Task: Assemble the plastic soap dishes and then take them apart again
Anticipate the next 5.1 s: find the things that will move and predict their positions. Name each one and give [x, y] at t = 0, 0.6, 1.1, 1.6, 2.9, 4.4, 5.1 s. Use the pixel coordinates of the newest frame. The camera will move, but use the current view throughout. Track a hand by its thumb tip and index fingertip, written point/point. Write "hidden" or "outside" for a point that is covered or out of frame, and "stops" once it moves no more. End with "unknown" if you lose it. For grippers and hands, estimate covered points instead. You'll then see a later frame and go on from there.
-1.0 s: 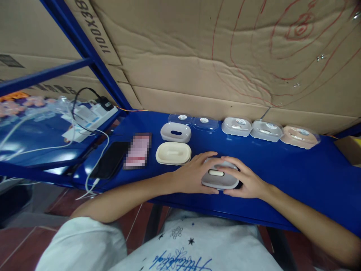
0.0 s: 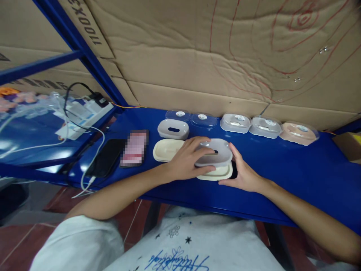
gray slotted soap dish tray: [213, 152] [207, 135] [204, 133] stops
cream soap dish base: [214, 171] [214, 166] [206, 155] [204, 154] stops
clear soap dish lid: [236, 120] [236, 120] [236, 120] [236, 120] [254, 155] [232, 123] [232, 123]
gray slotted soap dish tray: [235, 124] [235, 124] [235, 124] [235, 124] [232, 189] [232, 185] [249, 171]
left hand: [214, 169]/[214, 154] [207, 144]/[209, 137] [206, 170]/[209, 169] [207, 169]/[213, 167] [213, 203]/[229, 170] [212, 207]/[224, 167] [211, 201]/[228, 169]
right hand: [219, 183]/[230, 143] [226, 179]/[219, 160] [227, 164]/[218, 157] [237, 143]/[239, 127] [260, 166]/[258, 157] [232, 203]/[221, 182] [251, 183]/[240, 168]

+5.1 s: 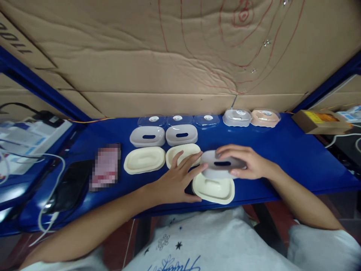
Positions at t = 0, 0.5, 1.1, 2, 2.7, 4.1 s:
gray slotted soap dish tray: [222, 163] [222, 134] [214, 134] stops
cream soap dish base: [214, 187] [214, 186] [223, 177] [217, 153] [216, 153] [218, 155]
left hand: [199, 199]/[209, 165] [194, 192]/[205, 190] [203, 210]/[215, 184] [197, 177]/[199, 167] [196, 177]/[203, 164] [190, 165]/[188, 145]
right hand: [229, 174]/[218, 162] [224, 143]/[217, 136] [223, 140]/[216, 132] [217, 156]/[210, 153] [222, 144]/[220, 132] [233, 133]/[234, 118]

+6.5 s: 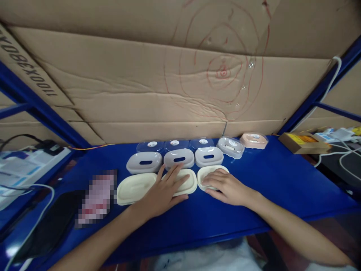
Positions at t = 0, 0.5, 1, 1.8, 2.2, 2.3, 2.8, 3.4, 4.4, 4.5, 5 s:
clear soap dish lid: [231, 145] [229, 144] [233, 140] [226, 152] [232, 144] [232, 144] [225, 141] stops
gray slotted soap dish tray: [231, 149] [228, 147] [233, 143] [208, 223] [211, 227] [213, 230] [215, 231] [201, 198] [238, 157] [237, 157] [234, 155]
cream soap dish base: hidden hidden hidden [207, 220] [210, 227] [211, 229] [212, 227] [197, 201] [207, 220] [208, 222] [208, 217]
left hand: [185, 194]/[189, 177] [191, 208]/[202, 189] [201, 214]/[207, 189] [198, 262]/[206, 193] [198, 262]/[207, 199] [199, 259]/[208, 202] [200, 262]/[210, 206] [200, 227]/[195, 180] [198, 260]/[205, 197] [198, 260]/[207, 198] [200, 250]/[205, 193]
right hand: [206, 194]/[202, 190] [230, 154]/[234, 140] [230, 149]/[240, 137] [230, 167]/[228, 146] [231, 150]/[237, 139] [230, 150]/[237, 138] [229, 148]/[228, 140] [210, 237]/[193, 195] [240, 168]/[233, 156] [238, 168]/[230, 157] [233, 160]/[227, 148]

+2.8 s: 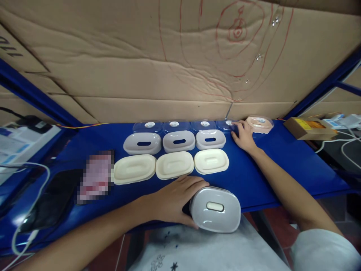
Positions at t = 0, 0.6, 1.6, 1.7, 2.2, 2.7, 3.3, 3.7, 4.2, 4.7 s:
gray slotted soap dish tray: [215, 209] [204, 180] [240, 141] [239, 141] [237, 138] stops
cream soap dish base: [214, 207] [202, 183] [210, 202] [211, 203] [212, 198] [207, 180] [244, 148] [243, 155] stops
left hand: [200, 233]/[211, 186] [201, 206]/[196, 162] [199, 233]/[207, 178] [199, 233]/[208, 180] [201, 225]/[206, 175] [201, 204]/[198, 161] [196, 194]/[206, 176] [196, 194]/[207, 183] [195, 195]/[207, 184] [194, 195]/[206, 186]
right hand: [231, 132]/[230, 123] [211, 214]/[195, 177] [241, 152]/[235, 139] [240, 152]/[232, 141] [236, 143]/[230, 131] [212, 206]/[196, 171] [244, 162]/[240, 140] [244, 168]/[232, 149] [252, 127]/[257, 118] [250, 132]/[258, 120]

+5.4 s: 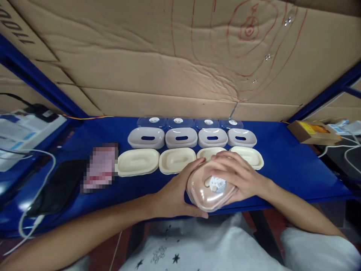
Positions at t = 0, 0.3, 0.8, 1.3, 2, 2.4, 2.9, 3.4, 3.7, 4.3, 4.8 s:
clear soap dish lid: [213, 184] [227, 173] [256, 127] [255, 126] stops
peach slotted soap dish tray: [210, 186] [209, 182] [213, 194] [212, 197] [208, 178] [207, 176] [266, 127] [268, 143] [266, 140] stops
cream soap dish base: hidden [210, 182] [212, 193] [212, 196] [208, 179] [207, 178] [209, 197] [208, 195] [208, 196] [210, 189] [210, 186]
left hand: [207, 219]/[201, 156] [205, 216]/[204, 162] [198, 225]/[211, 170] [198, 227]/[214, 175] [201, 208]/[201, 158] [196, 209]/[195, 151] [197, 232]/[206, 166] [198, 227]/[208, 173] [198, 226]/[210, 175] [201, 221]/[209, 167] [203, 220]/[211, 167]
right hand: [219, 204]/[214, 172] [229, 195]/[220, 152] [254, 132]/[259, 123] [257, 133]/[259, 124] [220, 202]/[207, 162] [215, 199]/[202, 168] [260, 134]/[266, 125] [267, 150]/[267, 139] [266, 148]/[261, 139] [256, 148]/[253, 130] [219, 206]/[205, 171]

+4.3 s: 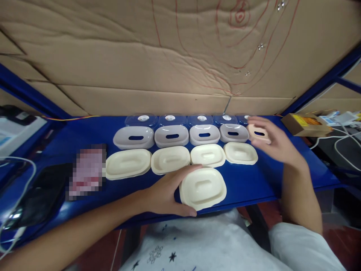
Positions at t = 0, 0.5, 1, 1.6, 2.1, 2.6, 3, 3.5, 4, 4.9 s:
cream soap dish base: [203, 188] [203, 186] [281, 136] [269, 151] [270, 155] stops
left hand: [195, 221]/[202, 166] [197, 220]/[203, 166] [197, 211]/[209, 177] [197, 206]/[203, 195] [195, 197]/[196, 190] [193, 191]/[194, 185] [189, 182]/[191, 176] [137, 136]/[139, 130] [144, 146]/[135, 123] [147, 149]/[141, 127]
right hand: [250, 143]/[247, 125] [214, 204]/[197, 170] [275, 152]/[292, 131] [270, 162]/[262, 152] unknown

